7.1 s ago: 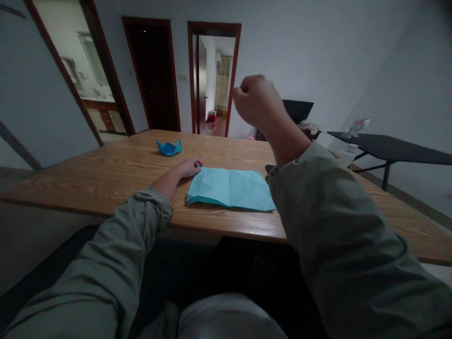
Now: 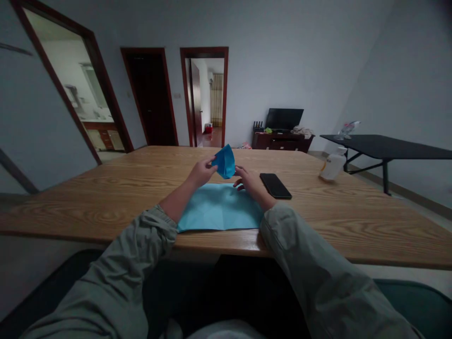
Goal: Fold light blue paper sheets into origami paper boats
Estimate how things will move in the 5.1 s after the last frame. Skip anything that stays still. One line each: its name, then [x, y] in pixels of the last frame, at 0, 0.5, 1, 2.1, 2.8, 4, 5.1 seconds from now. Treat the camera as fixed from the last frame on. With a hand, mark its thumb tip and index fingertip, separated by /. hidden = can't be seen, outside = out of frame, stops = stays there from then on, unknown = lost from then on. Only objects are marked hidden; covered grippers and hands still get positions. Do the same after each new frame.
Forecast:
bright blue origami paper: [225, 162] [225, 178] [222, 173] [226, 174] [229, 173] [224, 179] [225, 176]
left hand: [217, 167]/[217, 157] [223, 175]/[220, 172] [217, 172]/[214, 167] [219, 164]/[217, 161] [224, 171]/[223, 177] [226, 177]/[223, 180] [226, 180]/[225, 167]
right hand: [236, 168]/[232, 167] [230, 175]/[230, 176] [229, 173]/[229, 167] [232, 170]/[230, 174] [235, 167]/[232, 172] [228, 175]/[230, 179] [228, 180]/[226, 167]

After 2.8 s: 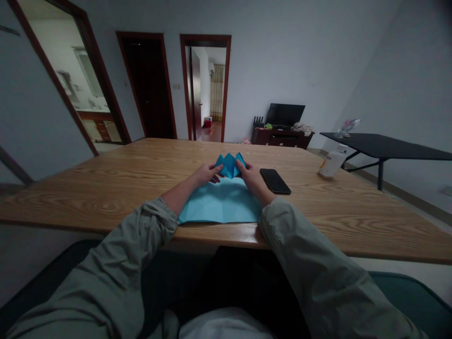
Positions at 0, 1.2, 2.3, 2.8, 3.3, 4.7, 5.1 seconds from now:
bright blue origami paper: [230, 167] [225, 173] [225, 170] [223, 170] [223, 182] [224, 170] [225, 166]
left hand: [225, 165]/[224, 171] [227, 171]/[223, 174] [227, 173]/[225, 161] [219, 174]/[226, 159] [224, 191]/[222, 179] [221, 168]/[218, 162] [231, 173]/[226, 169]
right hand: [236, 161]/[233, 166] [228, 169]/[230, 173] [228, 174]/[227, 161] [224, 173]/[224, 165] [223, 189]/[224, 177] [227, 175]/[226, 176] [228, 175]/[222, 170]

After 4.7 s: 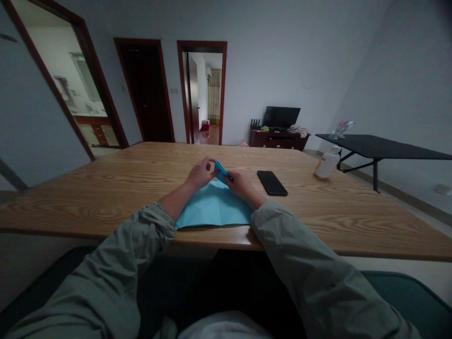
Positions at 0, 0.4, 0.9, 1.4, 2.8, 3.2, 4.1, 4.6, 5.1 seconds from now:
left hand: [218, 171]/[215, 165] [228, 176]/[223, 171] [225, 173]/[219, 162] [225, 175]/[223, 162] [221, 169]/[221, 161] [226, 176]/[223, 158] [219, 171]/[216, 169] [212, 167]/[212, 166] [205, 166]/[206, 161]
right hand: [224, 177]/[223, 178] [225, 178]/[219, 172] [222, 178]/[221, 166] [222, 178]/[222, 162] [226, 175]/[220, 168] [218, 185]/[215, 174] [228, 173]/[231, 175] [231, 173]/[235, 176] [239, 168]/[239, 164]

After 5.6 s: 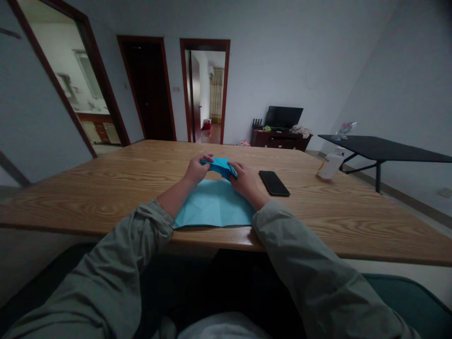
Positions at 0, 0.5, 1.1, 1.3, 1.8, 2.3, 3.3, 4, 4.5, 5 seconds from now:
bright blue origami paper: [221, 168] [230, 167] [224, 172] [222, 173] [223, 164] [222, 158] [218, 179] [216, 179] [217, 178] [215, 181]
left hand: [211, 165]/[212, 162] [228, 171]/[222, 159] [227, 172]/[224, 165] [225, 170]/[221, 167] [213, 161]/[209, 162] [196, 150]/[191, 151] [194, 158]/[191, 156] [192, 157]/[191, 152] stops
right hand: [232, 176]/[228, 163] [234, 169]/[228, 168] [228, 171]/[228, 162] [228, 172]/[233, 158] [238, 167]/[246, 153] [252, 163]/[256, 154] [249, 168]/[249, 171] [245, 170]/[246, 172] [247, 171]/[247, 166] [246, 172]/[242, 165]

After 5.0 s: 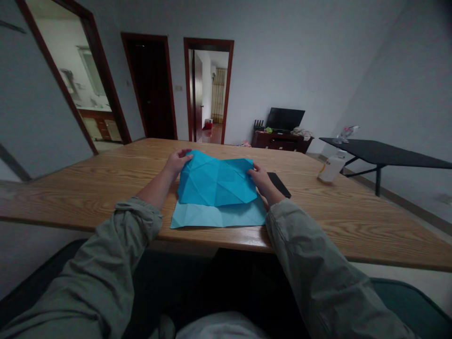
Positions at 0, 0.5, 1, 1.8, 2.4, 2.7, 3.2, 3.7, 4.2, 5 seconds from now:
bright blue origami paper: [217, 181] [214, 185] [217, 181] [216, 153] [218, 153] [218, 156] [218, 166] [224, 191] [225, 201] [221, 203]
left hand: [194, 156]/[192, 151] [191, 153]/[190, 150] [189, 154]/[189, 152] [198, 156]/[196, 153] [195, 154]/[194, 150] [193, 152]/[192, 151] [193, 168]/[190, 164] [194, 195]/[197, 182] [195, 199]/[198, 190] [192, 208]/[195, 201]
right hand: [248, 172]/[244, 165] [246, 165]/[243, 171] [254, 164]/[251, 164] [248, 164]/[245, 167] [241, 169]/[244, 168] [244, 167]/[245, 167] [247, 169]/[245, 169] [262, 193]/[260, 187] [264, 204]/[262, 190] [263, 211]/[260, 208]

